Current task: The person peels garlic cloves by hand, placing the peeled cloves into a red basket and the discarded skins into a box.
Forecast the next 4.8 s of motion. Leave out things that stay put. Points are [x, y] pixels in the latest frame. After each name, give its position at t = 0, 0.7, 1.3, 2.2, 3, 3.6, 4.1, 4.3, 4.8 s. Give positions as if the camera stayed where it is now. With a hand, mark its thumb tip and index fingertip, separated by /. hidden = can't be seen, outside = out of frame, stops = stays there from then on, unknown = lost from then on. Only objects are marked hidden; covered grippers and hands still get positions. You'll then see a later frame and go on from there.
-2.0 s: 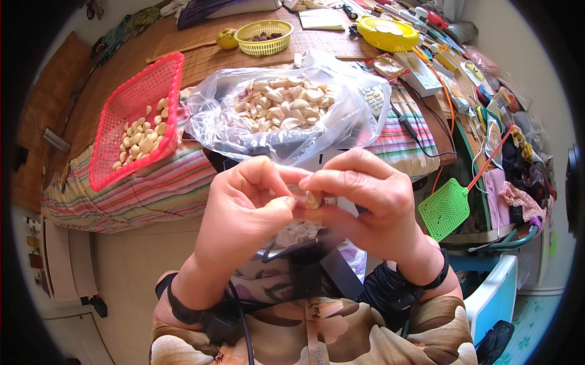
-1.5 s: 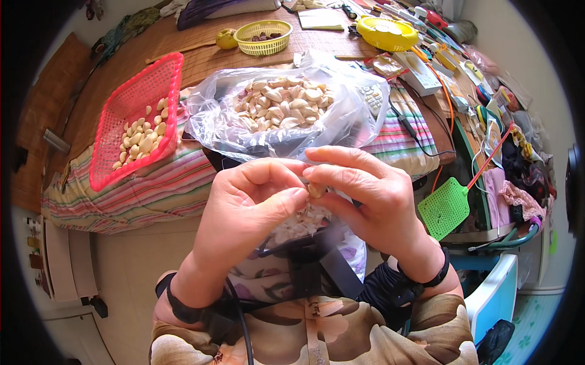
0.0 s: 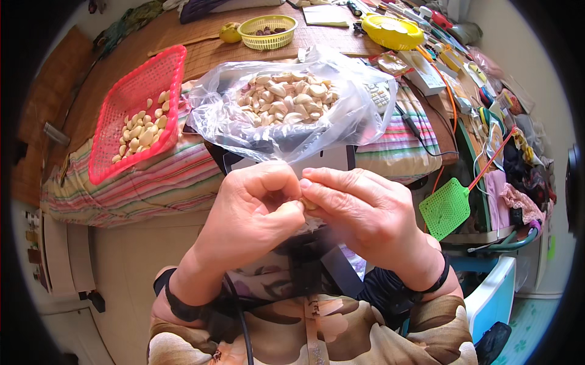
garlic clove: [310, 203] [319, 189] [339, 163] [318, 190] [321, 192] [332, 179] [335, 169] [332, 170] [317, 179]
left hand: [298, 203]/[299, 203] [295, 198]/[300, 198] [293, 188]/[289, 187] [299, 189]/[300, 190] [309, 190]/[314, 190] [304, 188]/[304, 194] [299, 184]/[305, 186] [306, 185]/[313, 184] [313, 193]/[311, 180]
right hand: [319, 206]/[309, 185] [322, 199]/[311, 175] [350, 159]/[324, 142] [329, 182]/[316, 171] [329, 185]/[319, 173] [338, 168]/[320, 155] [347, 166]/[333, 147] [344, 168]/[331, 148] [325, 184]/[309, 157]

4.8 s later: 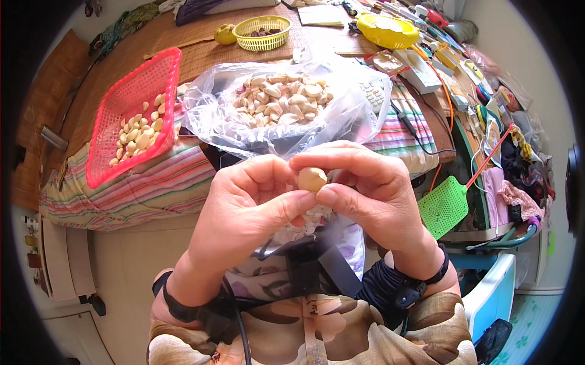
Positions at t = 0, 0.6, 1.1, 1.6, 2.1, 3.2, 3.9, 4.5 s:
garlic clove: [312, 180] [316, 188] [312, 194] [315, 180] [315, 183] [319, 181] [312, 188] [316, 183]
left hand: [308, 193]/[306, 180] [304, 187]/[315, 179] [298, 195]/[319, 185] [292, 178]/[300, 171] [296, 179]/[294, 177] [303, 184]/[308, 158] [298, 185]/[306, 162] [295, 181]/[307, 160]
right hand: [320, 184]/[303, 158] [318, 193]/[308, 170] [319, 200]/[310, 177] [324, 190]/[314, 162] [321, 189]/[308, 167] [323, 186]/[318, 172] stops

